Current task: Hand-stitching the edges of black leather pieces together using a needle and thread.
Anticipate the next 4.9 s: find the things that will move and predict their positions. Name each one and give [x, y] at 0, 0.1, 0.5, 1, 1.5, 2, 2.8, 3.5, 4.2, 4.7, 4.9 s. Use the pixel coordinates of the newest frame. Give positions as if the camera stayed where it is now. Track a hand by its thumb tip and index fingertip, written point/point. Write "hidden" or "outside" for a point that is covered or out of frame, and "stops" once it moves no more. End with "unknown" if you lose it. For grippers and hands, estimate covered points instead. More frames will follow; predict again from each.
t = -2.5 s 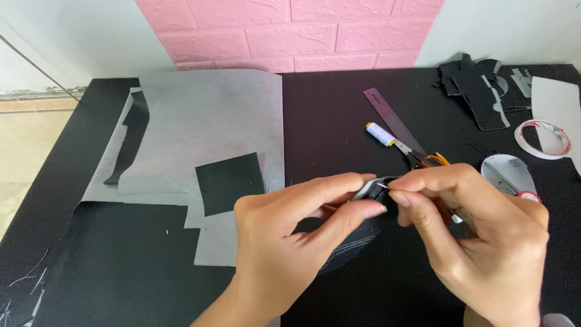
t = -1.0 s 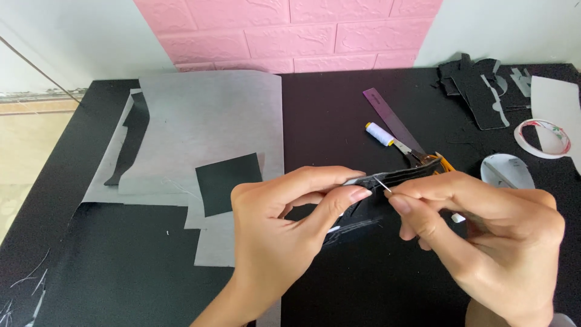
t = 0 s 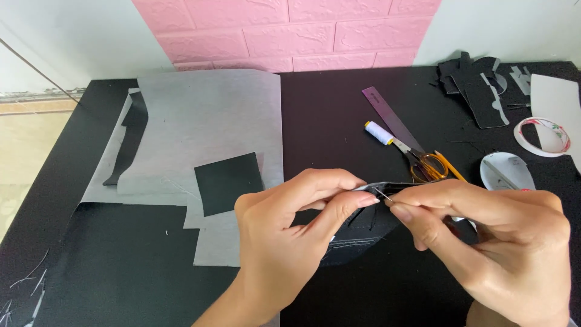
black layered leather wallet piece: [365, 223] [365, 220] [382, 173] [380, 201] [388, 210] [369, 182] [374, 191] [372, 192] [367, 210] [365, 218] [375, 222]
sewing needle with black thread: [384, 195] [384, 195] [381, 193] hidden hidden hidden [383, 179] [388, 187] hidden hidden hidden
left hand: [367, 191]/[356, 192] [369, 190]/[357, 191] [358, 200]/[358, 192] [356, 257]/[374, 257] [351, 255]/[373, 271] [360, 220]/[351, 220] [357, 171]/[358, 171] [371, 169]/[369, 180] [375, 192]/[363, 194] [364, 189]/[360, 183] [370, 193]/[372, 188]
right hand: [402, 201]/[398, 202] [404, 201]/[399, 201] [394, 197]/[392, 203] [409, 233]/[401, 226] [411, 228]/[407, 245] [386, 217]/[388, 208] [395, 195]/[380, 204] [402, 171]/[396, 179] [495, 98]/[508, 85] outside/[580, 88] [477, 140]/[467, 130]

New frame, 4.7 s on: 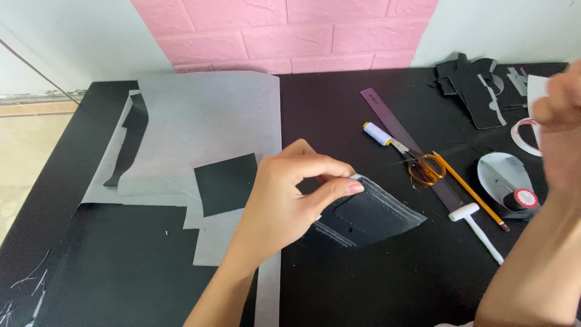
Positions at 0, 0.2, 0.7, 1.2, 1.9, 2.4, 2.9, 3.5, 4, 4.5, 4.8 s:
black layered leather wallet piece: [361, 216] [371, 220] [367, 204] [356, 217] [354, 231] [356, 233] [342, 233] [337, 206] [336, 263] [369, 260] [374, 260]
sewing needle with black thread: hidden hidden hidden [386, 173] [383, 193] [389, 201] hidden hidden hidden [409, 222] [411, 221]
left hand: [360, 188]/[357, 182] [366, 192]/[369, 187] [395, 232]/[382, 168] [343, 179]/[346, 138] [362, 204]/[348, 169] [366, 210]/[351, 182] [361, 190]/[366, 209] [365, 256]/[384, 276] [374, 228]/[381, 244] [386, 232]/[347, 192] [387, 233]/[348, 189]
right hand: [575, 85]/[573, 89] [471, 140]/[461, 130] [402, 179]/[400, 187] [393, 183]/[393, 193] [392, 200]/[389, 221] [402, 204]/[401, 223] [405, 207]/[406, 225] [416, 227]/[416, 233] [415, 225]/[415, 228] [416, 227]/[413, 238] [421, 230]/[416, 243]

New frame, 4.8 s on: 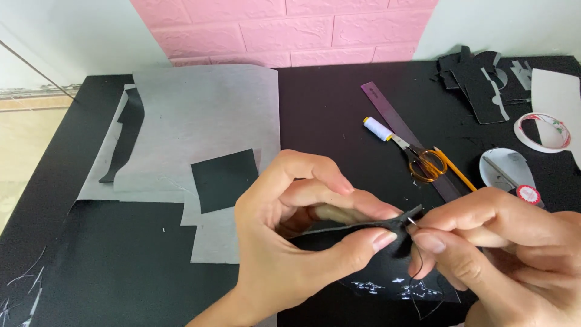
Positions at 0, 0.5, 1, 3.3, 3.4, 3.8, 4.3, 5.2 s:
black layered leather wallet piece: [374, 266] [376, 280] [369, 289] [339, 264] [338, 264] [386, 224] [341, 222] [339, 220]
sewing needle with black thread: [412, 222] [421, 231] [426, 236] hidden [413, 235] [411, 238] hidden hidden
left hand: [388, 237]/[347, 190] [389, 235]/[353, 184] [392, 249]/[349, 199] [395, 232]/[370, 256] [390, 228]/[373, 252] [372, 225]/[378, 272] [332, 272]/[372, 300] [367, 282]/outside
right hand: [423, 232]/[417, 245] [433, 239]/[424, 253] [437, 246]/[431, 261] unknown

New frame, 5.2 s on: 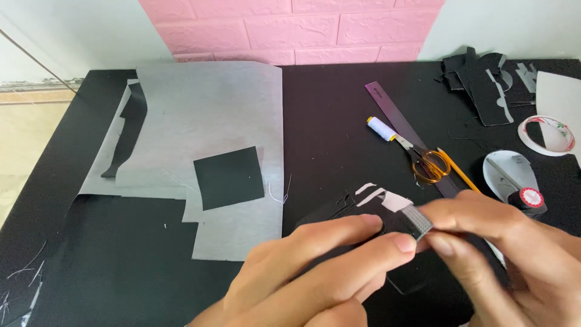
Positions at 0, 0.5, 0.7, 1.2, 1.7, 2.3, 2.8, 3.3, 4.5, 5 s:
black layered leather wallet piece: [350, 216] [360, 222] [380, 223] [398, 271] [382, 263] [380, 268] [371, 264] [366, 252] [330, 182] [326, 164]
left hand: [378, 278]/[351, 326] [381, 266]/[357, 323] [366, 281]/[384, 253] [399, 236]/[390, 224] [382, 223]/[382, 221] [384, 224]/[383, 229] [375, 216]/[370, 227] [367, 200]/[364, 216] [333, 135]/[335, 145] [329, 128]/[330, 139]
right hand: [435, 232]/[423, 218] [445, 229]/[435, 243] [448, 228]/[431, 237] [422, 210]/[411, 221] [406, 201]/[396, 204] [408, 205]/[402, 214] [398, 204]/[390, 207] [394, 193]/[382, 187] unknown

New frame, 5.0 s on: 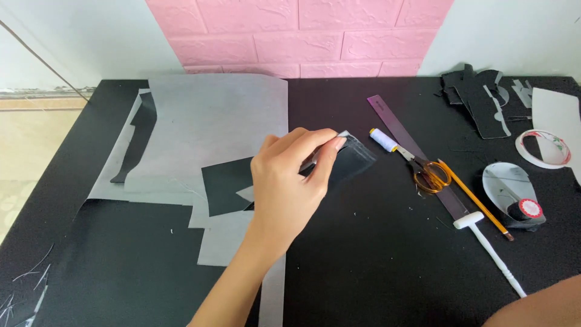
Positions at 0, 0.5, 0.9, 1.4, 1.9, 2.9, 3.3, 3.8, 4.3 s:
black layered leather wallet piece: [331, 171] [356, 208] [369, 243] [371, 251] [370, 249] [369, 245] [370, 245] [377, 226] [396, 193]
left hand: [334, 138]/[335, 147] [354, 161]/[355, 167] [381, 209]/[380, 204] [386, 222]/[386, 209] [385, 215]/[383, 208] [383, 202]/[379, 208] [382, 202]/[379, 207] [378, 195]/[376, 203] [381, 247]/[387, 203]

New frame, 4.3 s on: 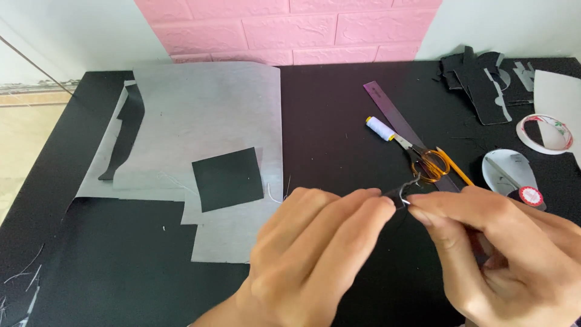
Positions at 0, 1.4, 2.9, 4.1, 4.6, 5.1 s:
black layered leather wallet piece: [392, 196] [341, 222] [345, 228] [348, 229] [373, 212] [372, 228]
left hand: [374, 266]/[382, 205] [372, 266]/[382, 257] [372, 259]/[386, 252] [368, 247]/[383, 247] [353, 239]/[372, 232] [375, 196]/[382, 194]
right hand: [429, 193]/[416, 203] [445, 233]/[436, 235] [442, 229]/[432, 244] [446, 223]/[422, 239] [415, 227]/[419, 237] [418, 196]/[403, 196]

